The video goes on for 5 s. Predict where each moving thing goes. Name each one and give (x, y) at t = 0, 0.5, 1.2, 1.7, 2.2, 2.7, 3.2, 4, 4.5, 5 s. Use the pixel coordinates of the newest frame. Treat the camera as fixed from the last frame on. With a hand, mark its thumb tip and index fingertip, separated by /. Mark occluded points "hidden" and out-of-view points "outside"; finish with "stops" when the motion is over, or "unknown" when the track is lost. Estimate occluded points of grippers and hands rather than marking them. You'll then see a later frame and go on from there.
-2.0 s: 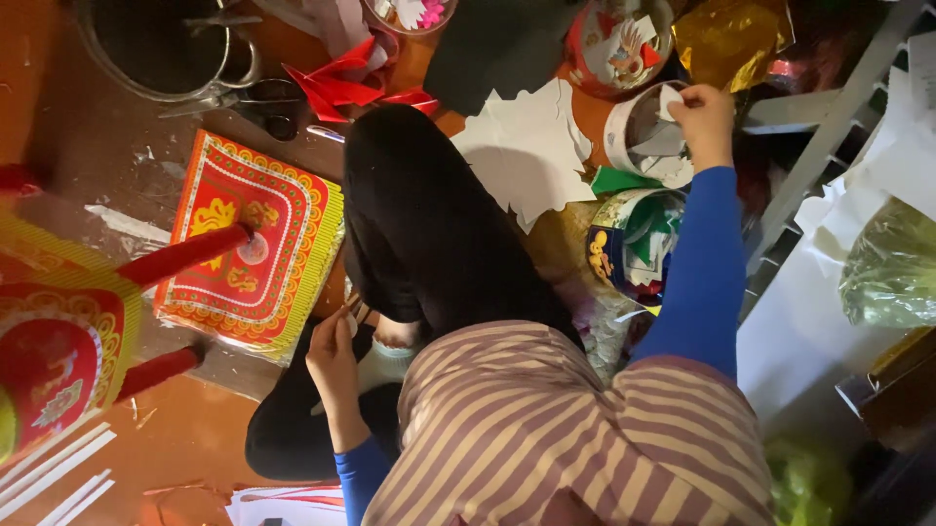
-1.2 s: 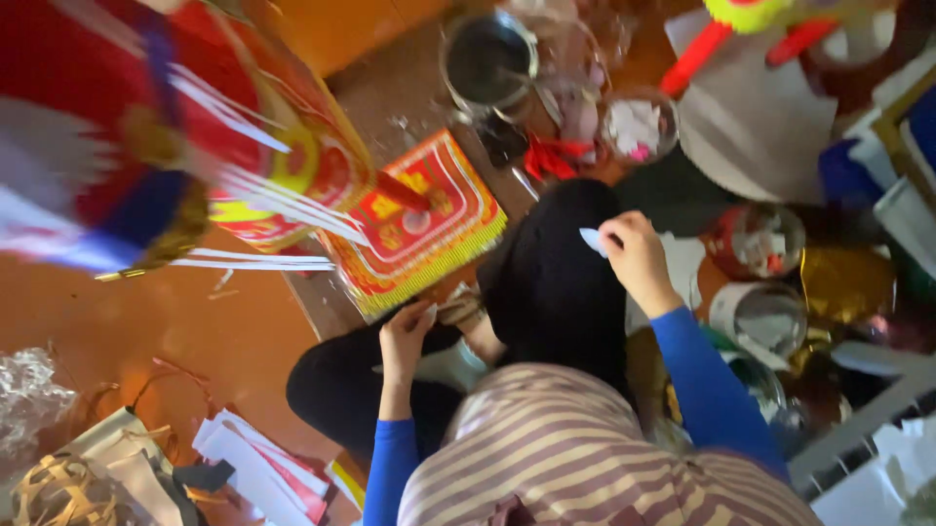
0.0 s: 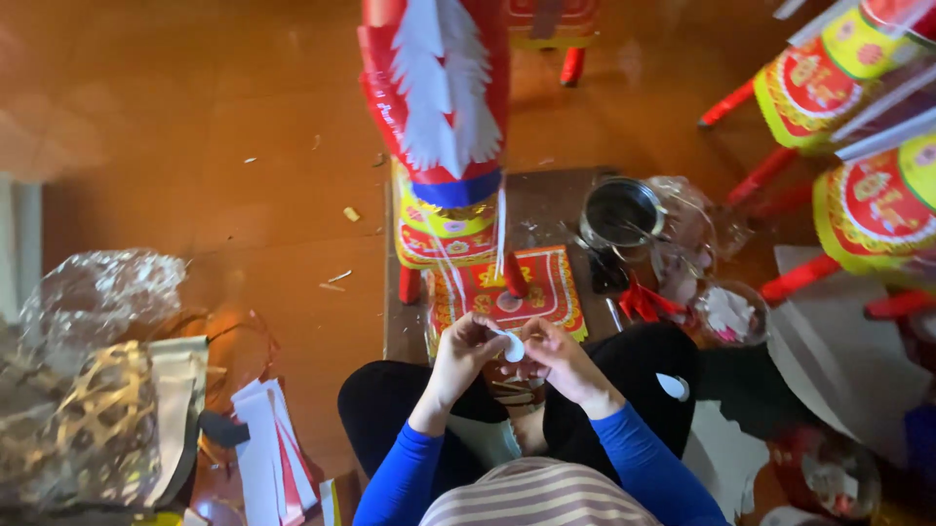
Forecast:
paper eye cutout: (513, 348) (502, 362) (514, 98) (501, 81) (500, 83) (494, 90) (491, 88) (492, 94) (492, 91) (490, 80)
paper eye cutout: (500, 338) (484, 347) (361, 138) (372, 91) (328, 114) (365, 82) (375, 105) (383, 109) (377, 102) (379, 97)
left hand: (507, 341)/(498, 330) (502, 360)/(494, 346) (378, 143)/(368, 136) (375, 95)/(354, 84) (335, 114)/(319, 116) (373, 97)/(386, 89) (361, 107)/(358, 77) (376, 119)/(370, 86) (371, 167)/(388, 115) (383, 177)/(397, 115)
right hand: (519, 346)/(519, 342) (499, 367)/(494, 342) (518, 96)/(533, 78) (513, 79)/(532, 74) (509, 76)/(522, 75) (514, 85)/(515, 82) (511, 88)/(510, 84) (502, 95)/(499, 83) (523, 129)/(494, 106) (509, 132)/(488, 91)

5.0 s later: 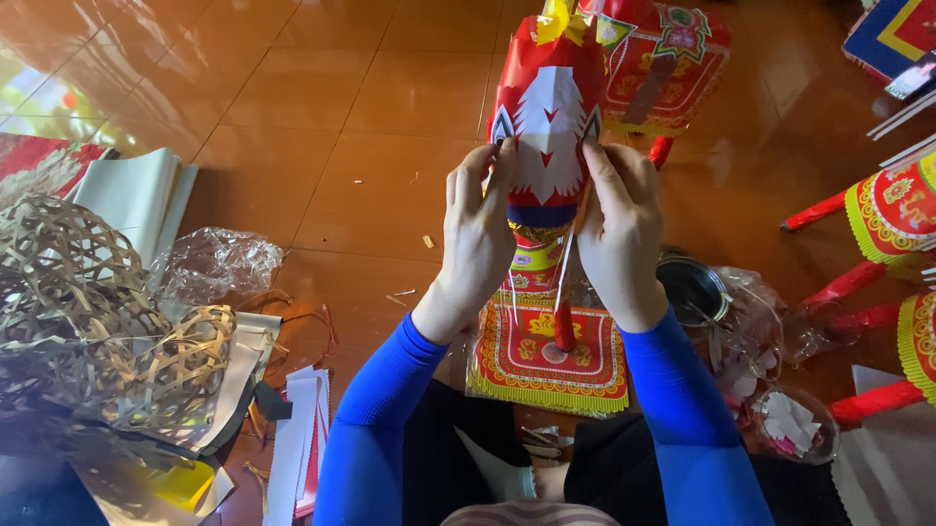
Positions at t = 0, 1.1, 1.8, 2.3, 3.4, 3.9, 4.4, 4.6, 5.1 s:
slim blue craft knife: (662, 393) (662, 393) (662, 393) hidden (634, 11) (632, 10) (610, 15) (594, 12) hidden
left hand: (486, 191)/(511, 144) (452, 230)/(463, 206) (451, 365)/(453, 357) (450, 353)/(452, 349) (533, 194)/(506, 145) (536, 195)/(512, 147) (536, 195)/(506, 144) (538, 195)/(506, 145) (549, 187)/(510, 138)
right hand: (597, 171)/(587, 137) (626, 256)/(627, 230) (695, 375)/(693, 379) (646, 387)/(646, 395) outside outside (606, 6)/(620, 13) outside (557, 21)/(575, 45)

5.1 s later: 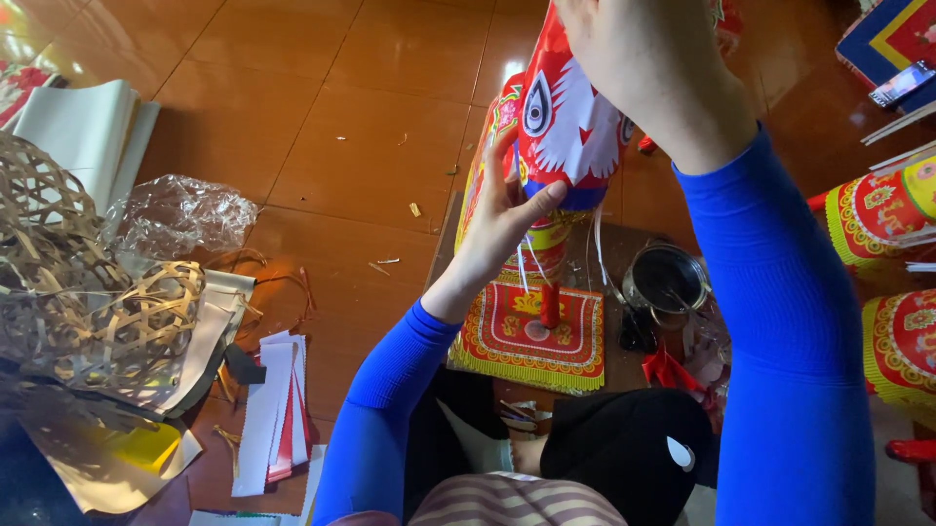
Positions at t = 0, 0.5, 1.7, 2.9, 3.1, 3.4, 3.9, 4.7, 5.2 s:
folded red paper ear: hidden hidden hidden (668, 348) (577, 326) (506, 342) (512, 363) (498, 363) (505, 354)
left hand: (568, 185)/(526, 125) (563, 190)/(525, 132) (443, 353)/(443, 345) (469, 349)/(466, 345) (508, 344)/(505, 340) (495, 351)/(495, 350) (513, 364)/(513, 360) (492, 366)/(494, 359) (500, 350)/(504, 359)
right hand: (598, 3)/(614, 33) (651, 103)/(655, 115) (596, 365)/(589, 365) (646, 357)/(643, 360) (562, 349)/(561, 343) (508, 369)/(497, 344) (518, 356)/(521, 336) (594, 330)/(590, 329) (683, 310)/(686, 303)

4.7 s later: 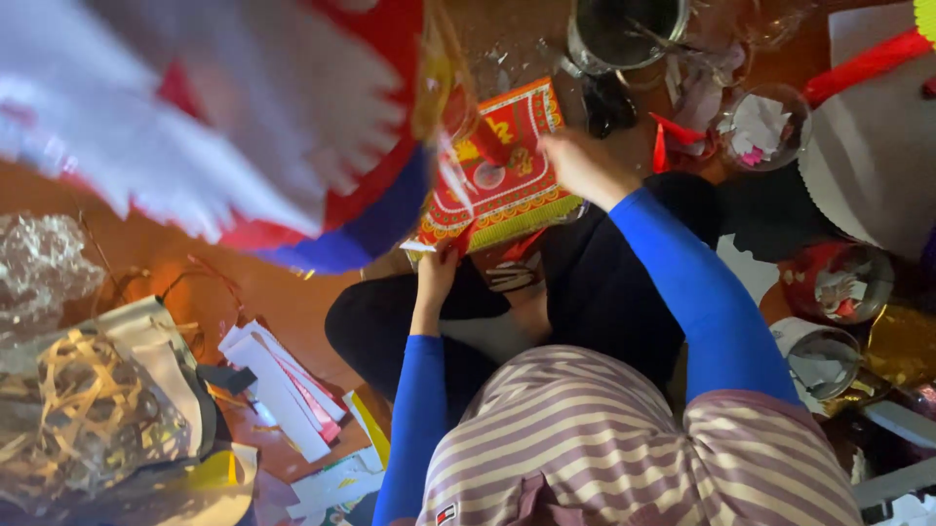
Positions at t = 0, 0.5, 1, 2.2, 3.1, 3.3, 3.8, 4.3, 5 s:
folded red paper ear: (459, 240) (459, 236) (458, 227) (451, 233) (436, 257) (443, 255) (442, 258) (426, 261) (470, 238)
thin glue applicator stick: hidden (627, 72) (577, 71) (512, 237) (605, 83) (605, 83) (605, 83) hidden hidden
small gold foil piece: hidden hidden hidden hidden hidden hidden hidden (712, 145) (513, 217)
left hand: (454, 247)/(453, 236) (452, 238)/(462, 241) (462, 238)/(457, 226) (459, 256)/(447, 235) (436, 275)/(434, 266) (439, 272)/(439, 264) (443, 276)/(437, 262) (429, 279)/(425, 266) (481, 259)/(476, 241)
right hand: (546, 156)/(542, 156) (652, 59)/(653, 44) (585, 111)/(593, 89) (560, 243)/(554, 242) (780, 180)/(773, 184) (774, 206)/(773, 209) (735, 139)/(729, 134) (720, 143)/(716, 142) (523, 207)/(521, 203)

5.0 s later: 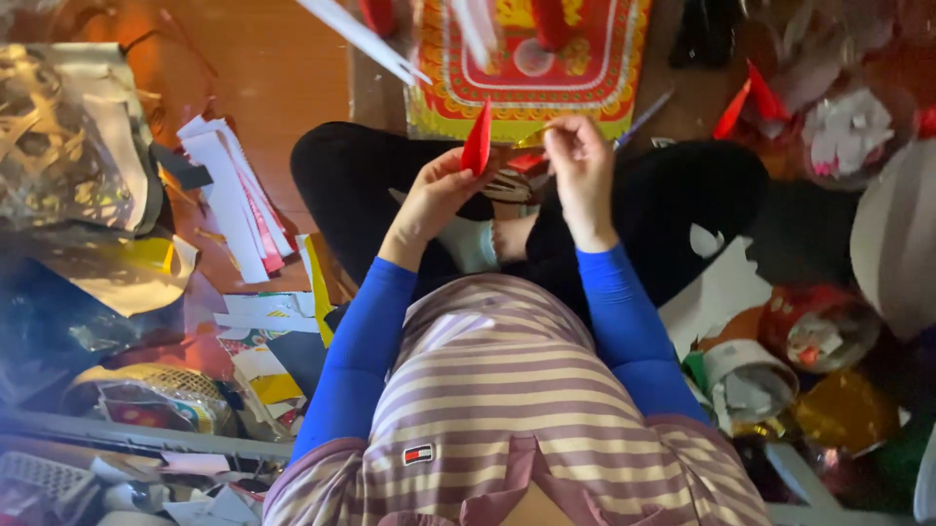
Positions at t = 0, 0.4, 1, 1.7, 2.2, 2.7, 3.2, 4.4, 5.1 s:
folded red paper ear: (477, 142) (444, 173) (416, 249) (458, 197) (506, 187) (480, 159) (481, 153) (478, 148) (447, 119)
small gold foil piece: (532, 139) hidden hidden (553, 131) (564, 165) (530, 161) (520, 155) (519, 154) hidden
left hand: (479, 170)/(482, 149) (490, 173)/(492, 149) (478, 158)/(484, 155) (470, 155)/(471, 146) (511, 191)/(515, 179) (505, 160)/(502, 164) (512, 171)/(520, 155) (501, 159)/(510, 154) (471, 137)/(465, 95)
right hand: (549, 132)/(549, 126) (512, 149)/(512, 110) (485, 157)/(475, 144) (555, 116)/(558, 112) (564, 150)/(569, 149) (526, 157)/(528, 154) (526, 147)/(541, 137) (509, 142)/(511, 138) (544, 149)/(556, 139)

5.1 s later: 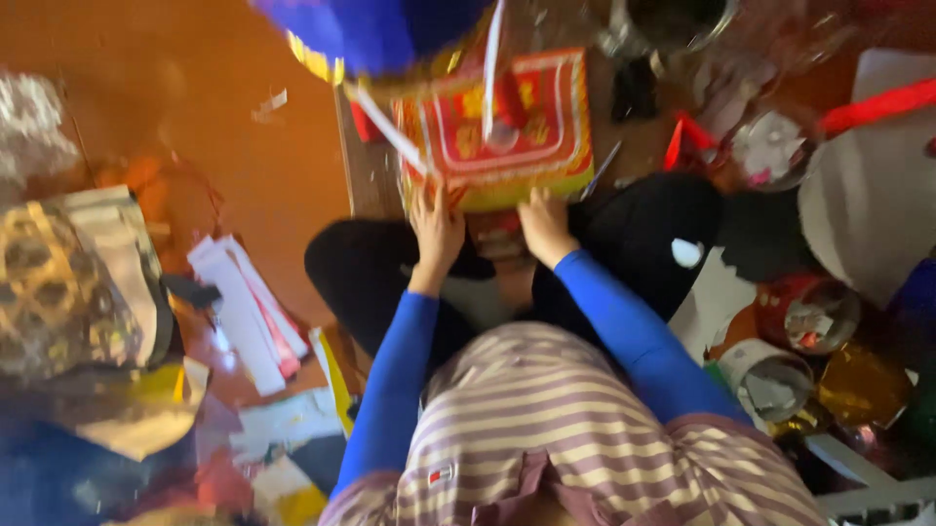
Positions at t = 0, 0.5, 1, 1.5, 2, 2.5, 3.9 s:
folded red paper ear: (443, 193) (417, 190) stops
folded red paper ear: hidden (487, 221) (470, 191) (453, 179) (478, 210) (469, 244) (438, 193)
thin glue applicator stick: hidden (631, 42) (608, 27) (599, 25) (639, 33) (639, 33) hidden
left hand: (455, 209)/(444, 176) (488, 223)/(496, 211) (463, 197)/(470, 188) (446, 195)/(452, 184) (476, 216)/(485, 215) (471, 245)/(481, 242) (436, 211)/(445, 209)
right hand: (521, 207)/(529, 198) (493, 210)/(489, 213) (611, 56)/(612, 41) (602, 22)/(616, 1) (493, 203)/(479, 195) (479, 247)/(479, 247) (493, 229)/(513, 225)

